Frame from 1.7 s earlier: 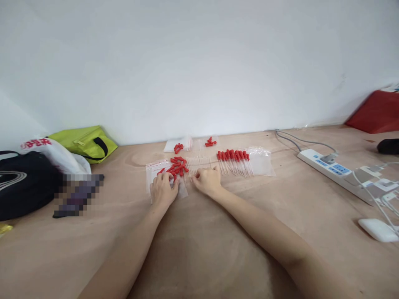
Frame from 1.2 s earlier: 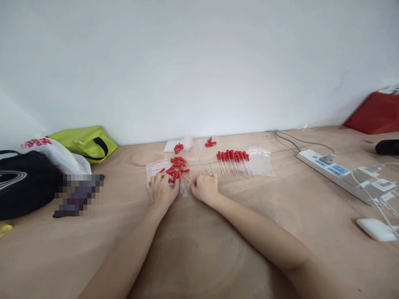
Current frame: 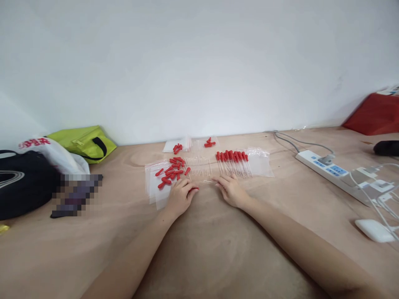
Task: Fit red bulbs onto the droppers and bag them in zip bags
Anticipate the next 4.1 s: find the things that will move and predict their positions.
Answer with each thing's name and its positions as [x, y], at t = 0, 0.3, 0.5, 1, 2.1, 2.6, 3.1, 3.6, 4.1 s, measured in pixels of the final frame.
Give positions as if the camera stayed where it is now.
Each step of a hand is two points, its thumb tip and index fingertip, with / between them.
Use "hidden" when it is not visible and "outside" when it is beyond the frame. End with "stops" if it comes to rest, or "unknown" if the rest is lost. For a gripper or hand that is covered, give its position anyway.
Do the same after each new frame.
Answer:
red rubber bulb: [194, 189] [197, 188] [199, 191] [198, 191] [198, 197] [203, 173] [215, 157] stops
clear glass dropper tube: [213, 182] [210, 187] [210, 189] [209, 189] [209, 196] [213, 180] [218, 165] hidden hidden
left hand: [196, 189]/[197, 189] [198, 188]/[199, 189] [200, 191]/[203, 190] [199, 190]/[203, 191] [203, 197]/[202, 199] [193, 184]/[191, 173] [193, 187]/[192, 186] [181, 179]/[177, 177] [190, 169]/[186, 169]
right hand: [218, 184]/[212, 182] [216, 188]/[210, 189] [215, 189]/[209, 190] [216, 189]/[209, 190] [210, 194]/[207, 198] [216, 183]/[214, 183] [217, 164]/[217, 164] [213, 168]/[215, 170] [217, 168]/[220, 170]

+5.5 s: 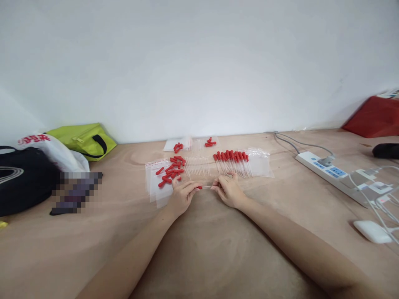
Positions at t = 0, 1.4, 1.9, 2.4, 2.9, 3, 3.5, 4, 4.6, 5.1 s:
red rubber bulb: [198, 188] [201, 196] [209, 166] [218, 156] hidden hidden hidden hidden hidden hidden
clear glass dropper tube: [209, 187] [210, 195] [217, 173] hidden hidden hidden hidden hidden hidden hidden
red rubber bulb: hidden hidden hidden hidden hidden hidden [179, 172] [200, 191] [201, 187] [203, 188]
clear glass dropper tube: hidden hidden hidden hidden [206, 166] [206, 165] [212, 167] [215, 182] [212, 187] [212, 188]
left hand: [198, 187]/[202, 187] [204, 194]/[206, 197] [195, 185]/[194, 182] [200, 193]/[203, 190] [200, 193]/[204, 190] [200, 193]/[204, 190] [180, 176]/[178, 181] [199, 193]/[202, 191] [202, 188]/[203, 188] [203, 190]/[208, 189]
right hand: [213, 186]/[216, 188] [210, 193]/[213, 195] [219, 175]/[219, 177] [220, 162]/[222, 162] [209, 164]/[212, 167] [209, 164]/[211, 166] [215, 171]/[218, 172] [222, 184]/[217, 184] [218, 187]/[214, 189] [219, 188]/[213, 188]

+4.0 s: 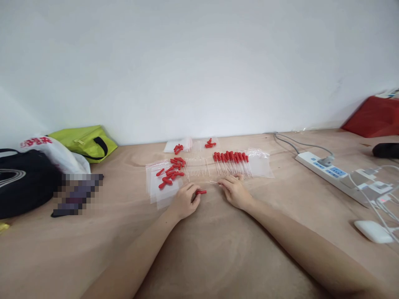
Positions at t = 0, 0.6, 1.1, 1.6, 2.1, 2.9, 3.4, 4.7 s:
red rubber bulb: [201, 192] [202, 188] [203, 189] [204, 195] [202, 195] [206, 181] [212, 157] [212, 158]
clear glass dropper tube: [215, 183] [212, 188] [213, 189] [212, 193] [211, 194] [215, 185] [215, 165] hidden
left hand: [199, 194]/[202, 192] [202, 189]/[203, 189] [204, 191]/[208, 190] [206, 194]/[207, 198] [205, 195]/[205, 198] [199, 189]/[199, 183] [200, 191]/[201, 191] [179, 176]/[185, 171]
right hand: [222, 185]/[217, 185] [218, 188]/[214, 189] [219, 189]/[213, 189] [219, 191]/[213, 193] [218, 194]/[215, 197] [216, 186]/[216, 188] [214, 164]/[214, 163] [228, 187]/[224, 185]

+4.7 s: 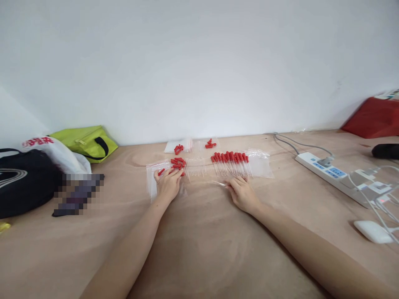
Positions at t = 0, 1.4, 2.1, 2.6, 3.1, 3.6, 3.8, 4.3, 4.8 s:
red rubber bulb: [181, 174] [203, 189] [204, 194] [204, 196] [207, 177] [216, 156] [216, 156] hidden hidden
clear glass dropper tube: [222, 184] [214, 188] [213, 191] [213, 195] [217, 183] [219, 163] hidden hidden hidden
left hand: [179, 176]/[185, 172] [203, 191]/[207, 190] [205, 194]/[207, 196] [207, 196]/[208, 198] [197, 186]/[198, 182] [200, 191]/[203, 188] [200, 192]/[202, 188] [181, 158]/[182, 157] [184, 166]/[186, 165]
right hand: [229, 187]/[224, 186] [221, 189]/[219, 190] [225, 190]/[217, 191] [217, 194]/[215, 197] [219, 183]/[221, 188] [218, 164]/[219, 164] [217, 166]/[219, 166] [197, 176]/[200, 179] [197, 181]/[201, 185]

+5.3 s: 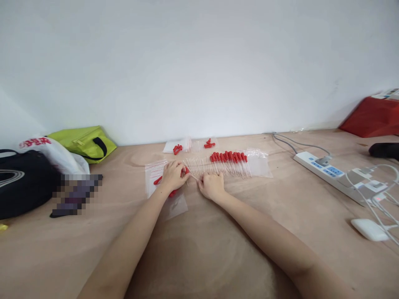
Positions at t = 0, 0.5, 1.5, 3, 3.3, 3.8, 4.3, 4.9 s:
red rubber bulb: [186, 171] [191, 177] [199, 188] [201, 196] [201, 193] [225, 155] hidden hidden
clear glass dropper tube: [195, 179] [215, 181] [211, 186] [210, 195] [209, 193] [229, 162] hidden hidden
left hand: [189, 174]/[184, 173] [192, 182]/[194, 173] [198, 190]/[199, 185] [205, 197]/[207, 197] [201, 194]/[206, 188] [200, 194]/[204, 191] [183, 183]/[180, 181] [191, 183]/[189, 184]
right hand: [199, 180]/[203, 180] [221, 184]/[217, 184] [219, 188]/[214, 187] [213, 194]/[209, 196] [211, 194]/[211, 195] [228, 161]/[228, 160] [209, 165]/[211, 167] [210, 166]/[212, 166]

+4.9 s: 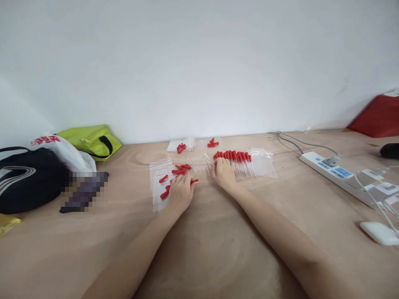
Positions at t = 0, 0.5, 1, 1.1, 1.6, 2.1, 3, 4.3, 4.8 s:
red rubber bulb: [194, 181] [204, 189] [204, 190] [204, 190] [206, 195] [205, 197] [210, 168] hidden hidden
clear glass dropper tube: [210, 163] [217, 186] [214, 189] [214, 189] [214, 193] [213, 195] [220, 175] hidden hidden
red rubber bulb: hidden hidden hidden hidden hidden hidden hidden [193, 183] [202, 191]
left hand: [195, 182]/[193, 183] [207, 190]/[207, 189] [206, 190]/[208, 191] [206, 190]/[208, 191] [207, 193]/[209, 196] [209, 196]/[208, 198] [198, 185]/[193, 178] [195, 186]/[197, 179] [203, 193]/[202, 194]
right hand: [214, 166]/[215, 166] [233, 191]/[218, 186] [229, 190]/[215, 187] [228, 190]/[215, 187] [224, 191]/[216, 191] [220, 195]/[216, 197] [221, 178]/[218, 176] [214, 189]/[216, 191] [219, 186]/[222, 188]

